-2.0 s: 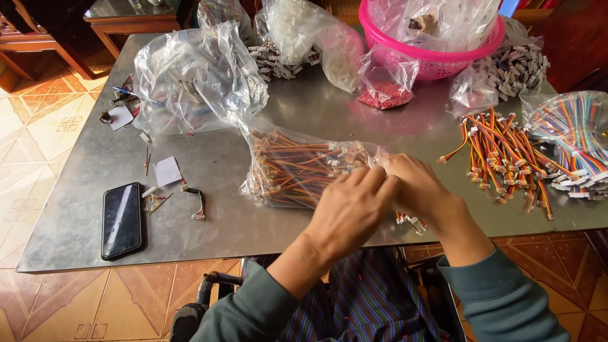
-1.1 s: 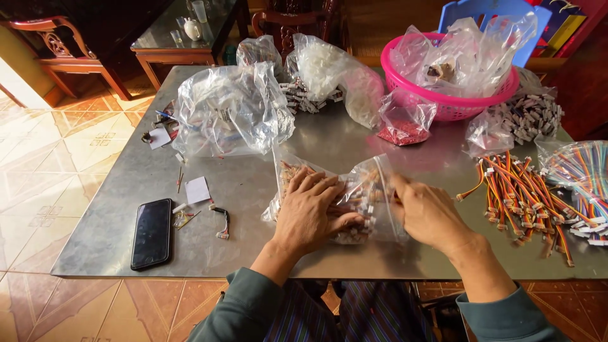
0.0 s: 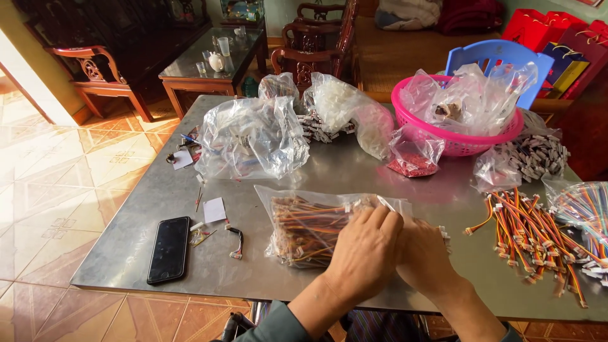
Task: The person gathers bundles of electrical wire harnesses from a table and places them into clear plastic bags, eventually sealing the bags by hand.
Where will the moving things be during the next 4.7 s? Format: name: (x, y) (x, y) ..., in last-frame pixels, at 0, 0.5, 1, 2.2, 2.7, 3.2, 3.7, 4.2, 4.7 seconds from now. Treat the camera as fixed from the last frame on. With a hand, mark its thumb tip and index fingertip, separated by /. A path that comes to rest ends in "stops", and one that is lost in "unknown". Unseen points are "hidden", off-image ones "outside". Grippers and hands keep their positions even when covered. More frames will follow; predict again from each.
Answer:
clear plastic bag of orange wire harnesses: (323, 228) (330, 227) (325, 226) (333, 229) (327, 226) (324, 226) (334, 225) (372, 222) (361, 200)
left hand: (398, 235)/(391, 236) (294, 186)/(285, 180) (400, 238)/(358, 222) (361, 231)/(360, 216) (402, 278)/(385, 210) (371, 246)/(373, 239) (380, 238)/(376, 234) (377, 284)/(327, 191) (359, 251)/(324, 171)
right hand: (400, 240)/(396, 240) (388, 237)/(382, 216) (379, 234)/(376, 217) (422, 220)/(424, 195) (409, 217)/(392, 187) (397, 216)/(388, 204) (391, 219)/(376, 209) (404, 158)/(409, 147) (395, 127)/(397, 116)

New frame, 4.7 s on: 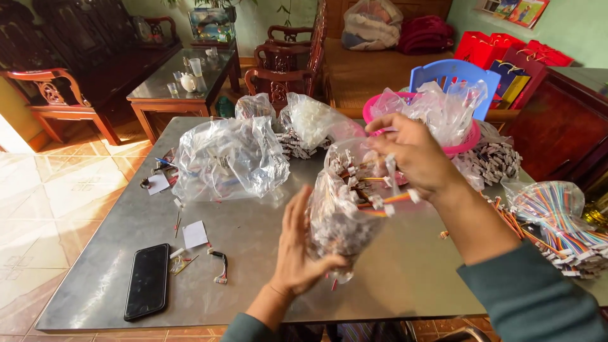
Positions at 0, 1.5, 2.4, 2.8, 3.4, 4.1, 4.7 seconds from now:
clear plastic bag of orange wire harnesses: (342, 214) (301, 192) (313, 205) stops
orange wire harness with white connectors: hidden (346, 172) (334, 178) (341, 136) (299, 175) hidden hidden
orange wire harness with white connectors: hidden hidden hidden hidden hidden (313, 177) (305, 126)
left hand: (344, 264)/(305, 187) (321, 223)/(285, 209) (326, 238)/(296, 200) (313, 234)/(303, 198) (315, 223)/(303, 209) (319, 227)/(308, 207) (312, 228)/(297, 195)
right hand: (369, 143)/(369, 132) (353, 137)/(348, 153) (344, 168)/(339, 163) (355, 100)/(347, 99) (299, 143)/(285, 149) (325, 168)/(321, 161) (334, 86)/(331, 95)

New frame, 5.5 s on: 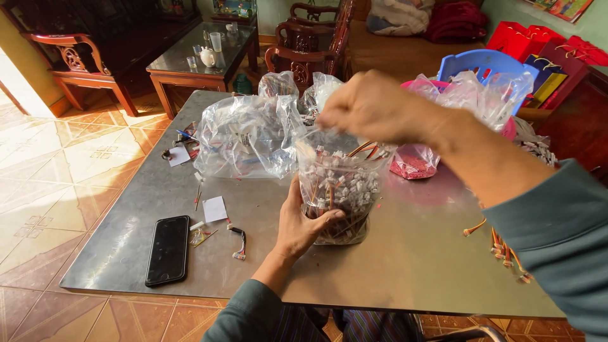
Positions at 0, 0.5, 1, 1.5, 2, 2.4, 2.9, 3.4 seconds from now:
pair of orange wire harnesses: (363, 149) (350, 142) (367, 100) (343, 135) (369, 107) (372, 132) (351, 158) (335, 170)
left hand: (345, 211)/(309, 165) (340, 212)/(316, 175) (341, 217)/(317, 177) (335, 206)/(321, 184) (330, 203)/(299, 167) (312, 170)/(309, 136) (318, 161)/(316, 162) (313, 161)/(319, 158)
right hand: (326, 128)/(324, 138) (359, 130)/(353, 130) (382, 52)/(380, 61) (367, 92)/(354, 95) (390, 58)/(391, 55) (386, 108)/(378, 112) (356, 132)/(347, 136) (343, 150)/(332, 157)

